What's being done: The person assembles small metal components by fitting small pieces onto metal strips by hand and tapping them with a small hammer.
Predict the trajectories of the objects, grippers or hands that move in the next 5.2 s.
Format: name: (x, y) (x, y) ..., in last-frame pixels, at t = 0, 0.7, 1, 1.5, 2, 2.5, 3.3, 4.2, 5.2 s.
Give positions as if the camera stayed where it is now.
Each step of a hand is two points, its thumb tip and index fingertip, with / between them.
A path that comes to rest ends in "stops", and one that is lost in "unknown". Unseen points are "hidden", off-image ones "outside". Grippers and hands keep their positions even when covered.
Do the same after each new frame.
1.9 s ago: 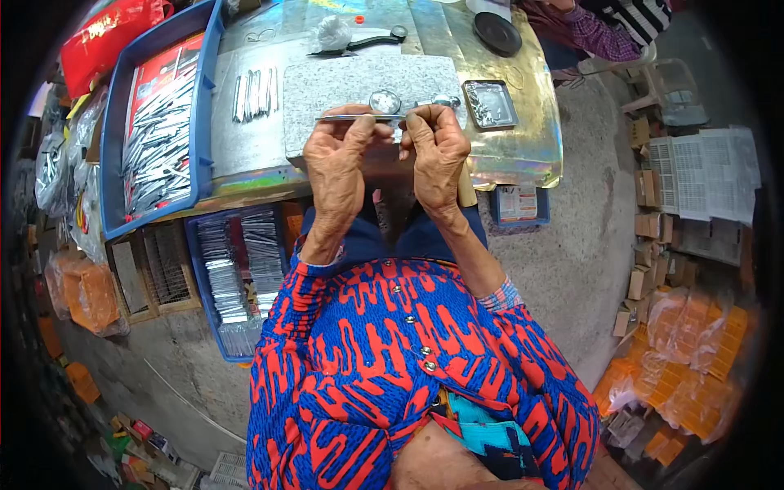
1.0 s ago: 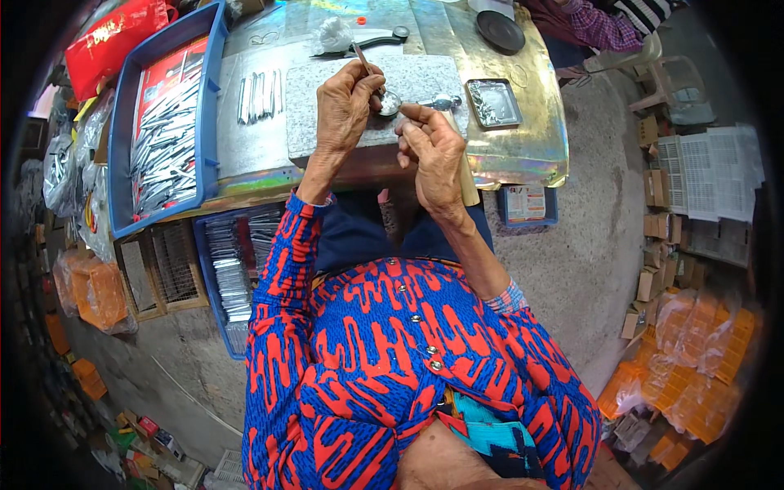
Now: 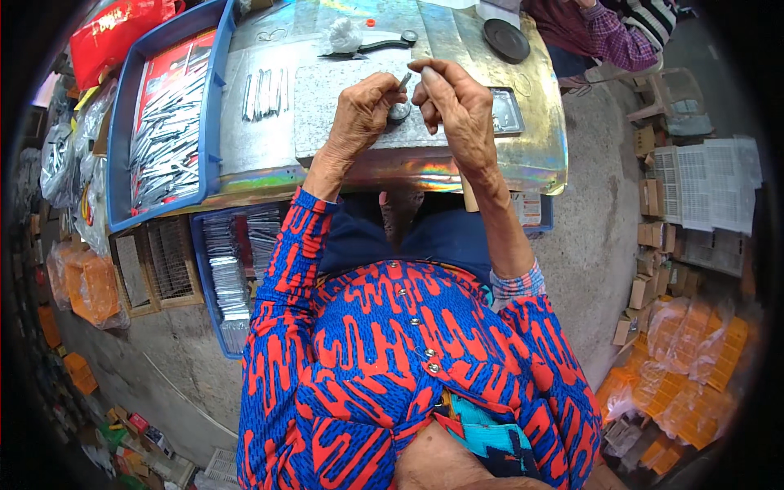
small hammer with wooden handle: (469, 196) (461, 154) (458, 140) (512, 62) (466, 110) (462, 127) stops
thin metal strip: (404, 81) (403, 103) (408, 110) (407, 111) (409, 110) (409, 102) (443, 135) (255, 88) hidden
left hand: (399, 94)/(397, 92) (395, 93)/(395, 94) (396, 96)/(398, 95) (395, 97)/(399, 95) (397, 97)/(402, 94) (398, 92)/(401, 89) (436, 161)/(427, 164) (259, 98)/(255, 98) (172, 163)/(173, 171)
right hand: (431, 74)/(417, 72) (410, 121)/(418, 112) (459, 156)/(475, 155) (513, 115)/(513, 98) (476, 139)/(481, 148) (467, 136)/(476, 123) (484, 77)/(454, 109) (472, 121)/(462, 114) (510, 125)/(502, 121)

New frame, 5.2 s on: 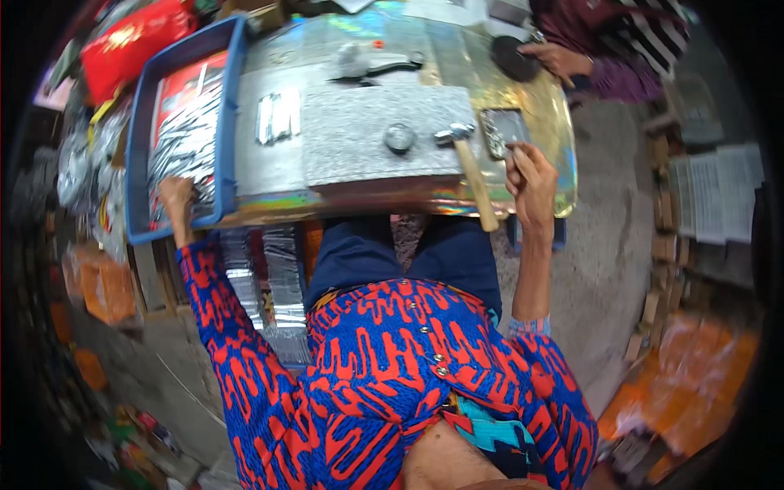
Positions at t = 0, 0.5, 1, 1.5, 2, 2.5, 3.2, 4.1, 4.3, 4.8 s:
thin metal strip: hidden hidden (267, 152) (369, 147) (399, 131) (404, 129) (393, 122) (390, 135) (386, 135) (373, 111)
left hand: (187, 181)/(189, 189) (151, 185)/(150, 183) (253, 170)/(261, 166) (357, 172)/(363, 150) (395, 166)/(403, 141) (419, 152)/(417, 137) (402, 124)/(406, 124) (403, 131)/(401, 130) (399, 131)/(396, 129) (392, 119)/(391, 115)
right hand: (519, 151)/(510, 146) (514, 135)/(510, 133) (507, 133)/(504, 131) (504, 131)/(508, 132) (508, 129)/(510, 131) (513, 130)/(510, 131) (443, 134)/(439, 137) (437, 134)/(440, 137) (430, 134)/(433, 141) (415, 144)/(413, 136)

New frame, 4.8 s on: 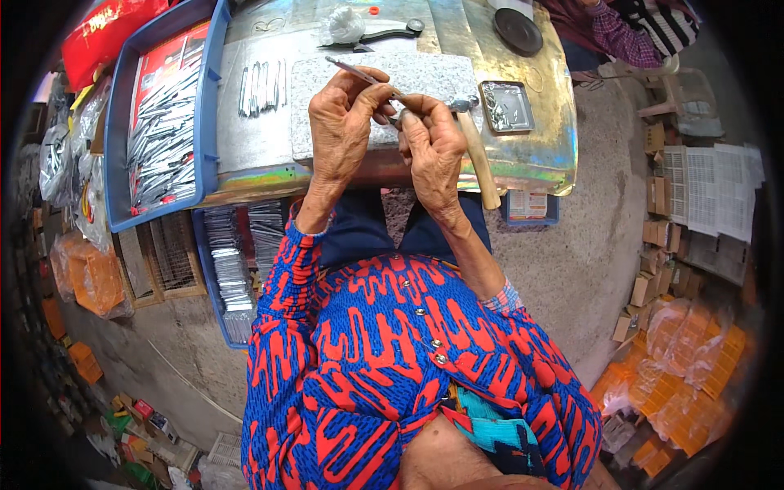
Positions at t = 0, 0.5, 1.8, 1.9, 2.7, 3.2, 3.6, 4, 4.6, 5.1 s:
small hammer with wooden handle: (475, 147) (475, 147) (475, 147) (475, 147) (475, 147) (474, 144) (549, 101) (474, 105) (463, 145) (463, 145)
thin metal strip: (365, 77) (373, 70) (405, 84) (408, 89) (410, 105) (409, 113) (407, 113) (407, 115) (416, 95) (439, 112)
left hand: (385, 86)/(385, 82) (387, 81)/(389, 80) (398, 92)/(396, 89) (399, 95)/(398, 92) (402, 91)/(402, 90) (400, 97)/(397, 96) (401, 100)/(396, 96) (400, 99)/(397, 95) (403, 91)/(400, 89) (428, 130)/(421, 139)
right hand: (409, 114)/(408, 105) (446, 131)/(441, 120) (447, 95)/(439, 84) (437, 84)/(428, 74) (405, 132)/(421, 118) (486, 162)/(477, 172) (505, 145)/(524, 115) (483, 138)/(492, 126) (475, 139)/(482, 125) (468, 95)/(448, 99)

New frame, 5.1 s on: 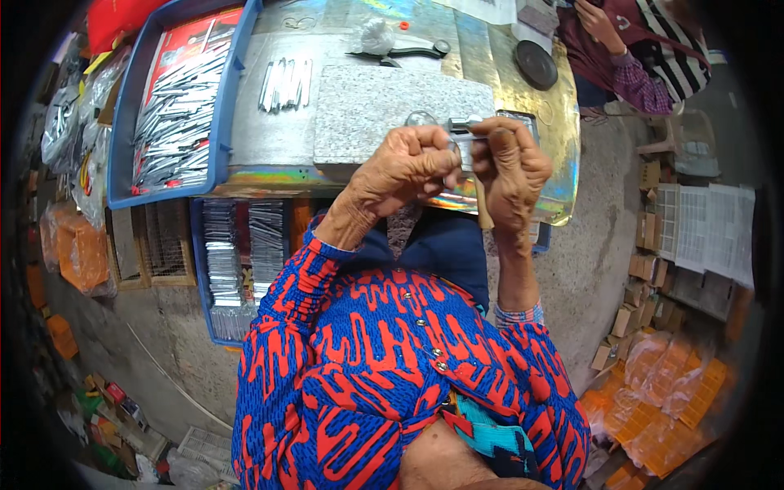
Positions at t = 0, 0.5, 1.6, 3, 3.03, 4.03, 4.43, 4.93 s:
thin metal strip: (468, 137) (368, 88) hidden hidden hidden hidden hidden hidden
thin metal strip: hidden hidden hidden hidden hidden (395, 102) (401, 106) (410, 115)
left hand: (456, 153)/(447, 160) (359, 120)/(361, 122) (197, 129)/(200, 118) (196, 145)/(193, 144) (195, 145)/(193, 144) (407, 103)/(410, 105) (414, 108)/(418, 109) (417, 115)/(423, 117)
right hand: (498, 126)/(477, 126) (489, 117)/(461, 115) (510, 139)/(500, 131) (523, 138)/(523, 136) (522, 137)/(522, 136) (535, 137)/(533, 133) (465, 133)/(457, 125) (452, 134)/(449, 120)

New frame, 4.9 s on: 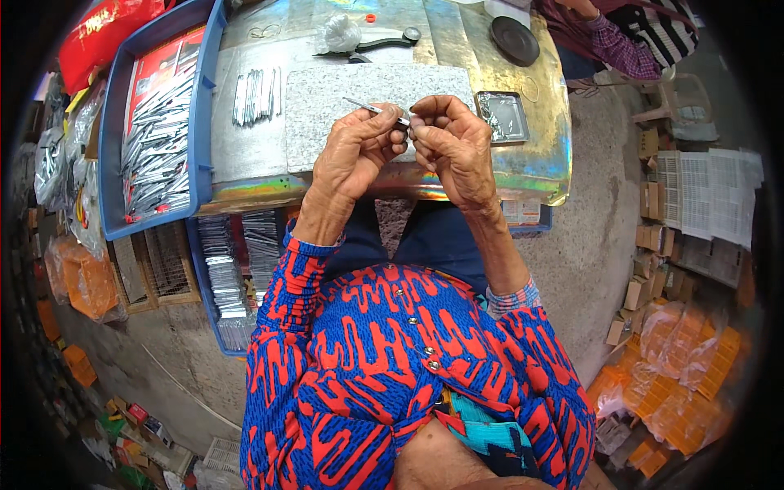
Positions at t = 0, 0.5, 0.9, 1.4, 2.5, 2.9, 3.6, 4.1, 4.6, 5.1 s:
small hammer with wooden handle: (460, 152) (460, 152) (460, 152) (460, 152) (460, 152) (460, 152) (460, 152) (461, 148) (530, 97) (464, 128)
thin metal strip: (376, 111) (364, 102) (363, 104) (361, 90) (377, 79) (398, 87) (405, 119) stops
left hand: (385, 110)/(392, 111) (393, 114)/(392, 111) (392, 116)/(392, 115) (385, 102)/(386, 102) (388, 94)/(389, 97) (396, 101)/(396, 101) (392, 108)/(399, 105) stops

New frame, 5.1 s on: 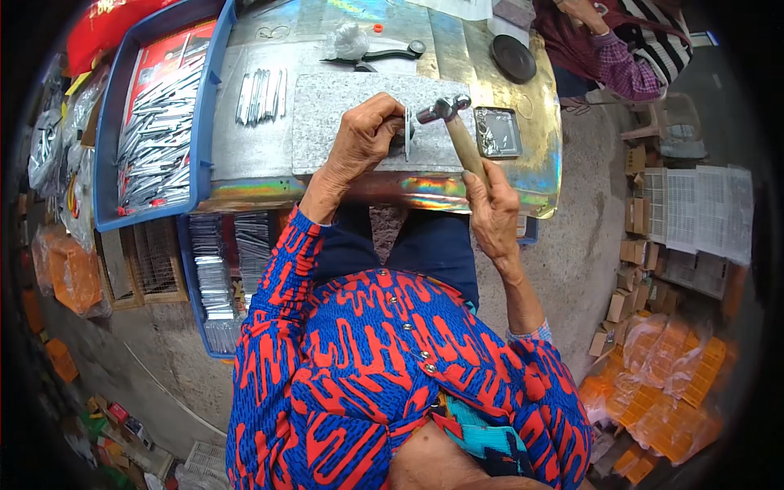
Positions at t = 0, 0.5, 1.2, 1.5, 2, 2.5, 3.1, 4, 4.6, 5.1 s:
small hammer with wooden handle: (463, 142) (451, 166) stops
thin metal strip: (408, 135) (403, 90) (440, 127) (385, 102) hidden hidden hidden hidden hidden hidden
thin metal strip: hidden hidden hidden hidden hidden hidden hidden hidden (214, 131) (339, 168)
left hand: (397, 121)/(401, 116) (395, 107)/(392, 109) (420, 152)/(417, 159) (374, 128)/(374, 135) (249, 100)/(246, 99) (191, 123)/(191, 118) (183, 134)/(187, 130) (172, 131)/(168, 132) (193, 123)/(198, 112) (325, 153)/(334, 146)
right hand: (467, 175)/(472, 163) (473, 166)/(478, 164) (467, 97)/(434, 115) (457, 98)/(424, 104) (454, 137)/(440, 134) (487, 137)/(477, 132) (516, 142)/(507, 140) (521, 136)/(513, 134) (508, 123)/(508, 118) (503, 126)/(507, 122)

